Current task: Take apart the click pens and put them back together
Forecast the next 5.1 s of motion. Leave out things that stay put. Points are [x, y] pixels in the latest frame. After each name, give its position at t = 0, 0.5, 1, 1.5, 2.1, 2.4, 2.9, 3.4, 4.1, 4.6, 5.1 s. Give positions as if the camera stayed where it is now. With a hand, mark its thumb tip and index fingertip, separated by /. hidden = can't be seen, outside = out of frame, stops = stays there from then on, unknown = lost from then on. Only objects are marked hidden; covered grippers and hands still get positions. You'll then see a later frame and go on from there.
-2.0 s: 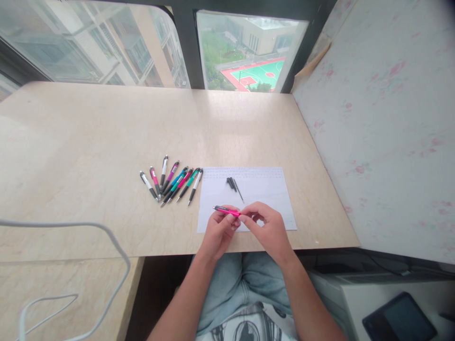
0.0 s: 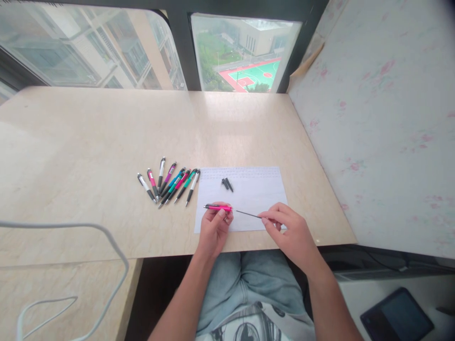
thin ink refill: [250, 215] [246, 214] [246, 213] [241, 209] [236, 207] [235, 208] [238, 209] [246, 210] [243, 212] [242, 213] [239, 209]
left hand: [225, 211]/[225, 206] [233, 215]/[234, 211] [231, 213]/[231, 209] [227, 214]/[227, 209] [221, 210]/[223, 206] [222, 209]/[224, 207] [225, 210]/[226, 208] stops
right hand: [266, 220]/[259, 221] [255, 217]/[248, 216] [251, 213]/[250, 218] [242, 212]/[240, 213] [237, 191]/[229, 184] [237, 190]/[230, 186] [252, 202]/[253, 201] [265, 214]/[266, 213] [253, 215]/[253, 214] [251, 217]/[251, 215] [240, 196]/[237, 193]

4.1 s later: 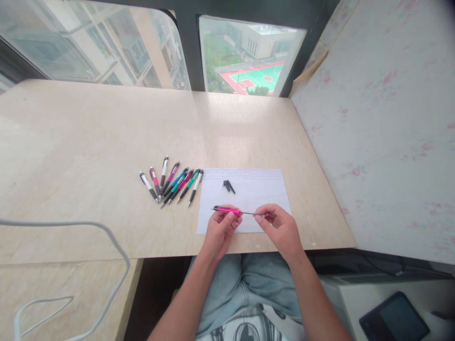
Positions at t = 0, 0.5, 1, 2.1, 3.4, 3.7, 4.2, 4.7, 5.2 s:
pink click pen barrel: [227, 209] [226, 211] [223, 210] [228, 211] [231, 214] [230, 214] [230, 215] stops
narrow black pen tube: [232, 188] [232, 188] [232, 188] [274, 214] [254, 216] [253, 216] [253, 215] [253, 217] [255, 219]
left hand: [234, 213]/[235, 210] [233, 213]/[235, 210] [229, 211]/[232, 209] [235, 212]/[235, 209] [240, 216]/[241, 213] [241, 216]/[242, 214] [240, 216]/[240, 213] [241, 217]/[241, 215] [243, 221]/[243, 217]
right hand: [257, 216]/[257, 216] [255, 218]/[256, 217] [243, 198]/[239, 194] [283, 219]/[280, 216] [262, 216]/[262, 222] [261, 216]/[258, 218] [260, 217]/[258, 217] [259, 216]/[261, 226] [260, 214]/[266, 231]

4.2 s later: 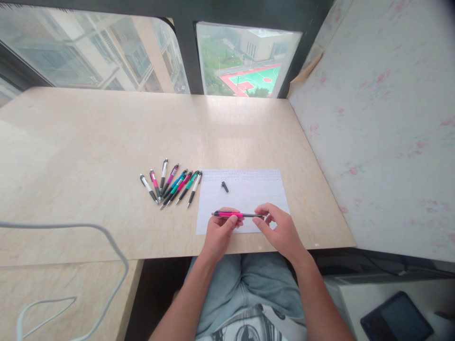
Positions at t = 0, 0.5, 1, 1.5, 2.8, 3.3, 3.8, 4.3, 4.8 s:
pink click pen barrel: [228, 215] [229, 215] [231, 217] [232, 220] [226, 214] [216, 209] [220, 210] [225, 212] [228, 214]
narrow black pen tube: [250, 215] [250, 217] [252, 219] [252, 220] [247, 217] [236, 209] [240, 210] [249, 212] [246, 215]
black rubber pen grip: [225, 188] [225, 188] [225, 188] [225, 188] [225, 188] [225, 188] [260, 205] [266, 213] [256, 214]
left hand: [237, 216]/[238, 214] [238, 217]/[239, 215] [240, 221]/[241, 217] [241, 223]/[242, 219] [233, 215]/[234, 213] [222, 209]/[224, 208] [227, 211]/[229, 209] [232, 213]/[234, 211] [236, 216]/[238, 213]
right hand: [257, 217]/[255, 217] [256, 216]/[259, 226] [258, 214]/[263, 231] [260, 215]/[265, 232] [258, 216]/[254, 221] [227, 193]/[228, 190] [265, 209]/[264, 205] [270, 216]/[267, 213] [260, 218]/[256, 215]

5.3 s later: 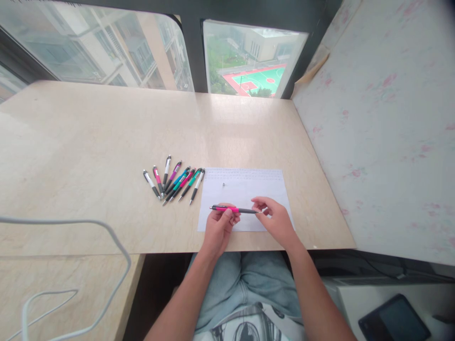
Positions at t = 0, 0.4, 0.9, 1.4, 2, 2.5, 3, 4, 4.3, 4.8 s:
silver cone pen tip: [224, 185] [224, 184] [262, 209] [264, 210] [262, 215] [263, 215] [261, 213] [260, 215] [261, 214] [256, 223]
right hand: [256, 209]/[251, 203] [220, 188]/[221, 179] [262, 210]/[261, 209] [266, 213]/[264, 212] [264, 212]/[262, 221] [266, 210]/[261, 208] [263, 215]/[261, 215] [262, 215]/[260, 223] [267, 211]/[260, 217] [256, 224]/[254, 227]

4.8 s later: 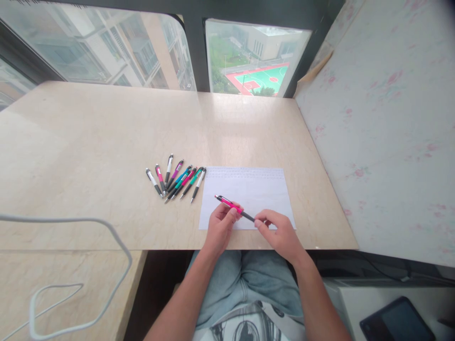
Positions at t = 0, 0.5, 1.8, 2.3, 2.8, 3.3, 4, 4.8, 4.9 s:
pink click pen barrel: [230, 204] [249, 210] [276, 201] [276, 201] [277, 202] [276, 198] [283, 206] [244, 187] [243, 188]
black rubber pen grip: [248, 217] [246, 233] [264, 217] [265, 217] [265, 219] [267, 215] [258, 201] hidden hidden
silver cone pen tip: [256, 222] [245, 243] [259, 225] [259, 225] [260, 228] [263, 225] [248, 199] hidden hidden
white sheet of paper: [247, 197] [247, 197] [247, 197] [247, 197] [247, 197] [247, 197] [261, 204] stops
left hand: [236, 209]/[237, 207] [249, 217]/[251, 221] [242, 212]/[248, 215] [241, 211]/[248, 214] [242, 212]/[247, 214] [228, 212]/[232, 208] [235, 220]/[238, 210] stops
right hand: [256, 222]/[254, 226] [249, 214]/[247, 207] [278, 200]/[283, 189] [279, 199]/[285, 189] [278, 201]/[283, 191] [273, 204]/[281, 187] [267, 190]/[252, 195] [226, 179]/[228, 190] [226, 179]/[229, 190]

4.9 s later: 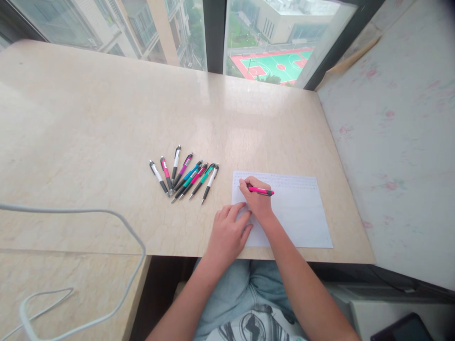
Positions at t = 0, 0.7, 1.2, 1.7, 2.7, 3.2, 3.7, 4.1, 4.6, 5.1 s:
pink click pen barrel: [262, 191] [261, 192] [281, 188] [291, 198] [255, 210] [270, 211] [289, 217] [303, 213] [331, 202] [328, 204]
black rubber pen grip: hidden hidden [258, 184] [278, 220] [272, 227] [272, 240] [282, 241] [294, 233] hidden hidden
silver cone pen tip: hidden hidden [248, 182] [274, 228] [273, 243] [273, 251] [279, 253] [290, 244] hidden hidden
white sheet of paper: [280, 209] [280, 209] [280, 209] [272, 203] [281, 206] stops
left hand: [249, 226]/[253, 214] [249, 226]/[253, 214] [249, 225]/[252, 214] [237, 217]/[241, 207] [269, 224]/[267, 223] [273, 227]/[271, 228] [268, 228]/[266, 227] [247, 219]/[247, 219] stops
right hand: [242, 180]/[244, 193] [244, 181]/[248, 193] [256, 174]/[253, 185] [277, 200]/[274, 193] [267, 229]/[265, 221] [275, 223]/[276, 200] [290, 220]/[290, 203] [306, 214]/[306, 198] [331, 205]/[330, 200] [334, 220]/[330, 218]

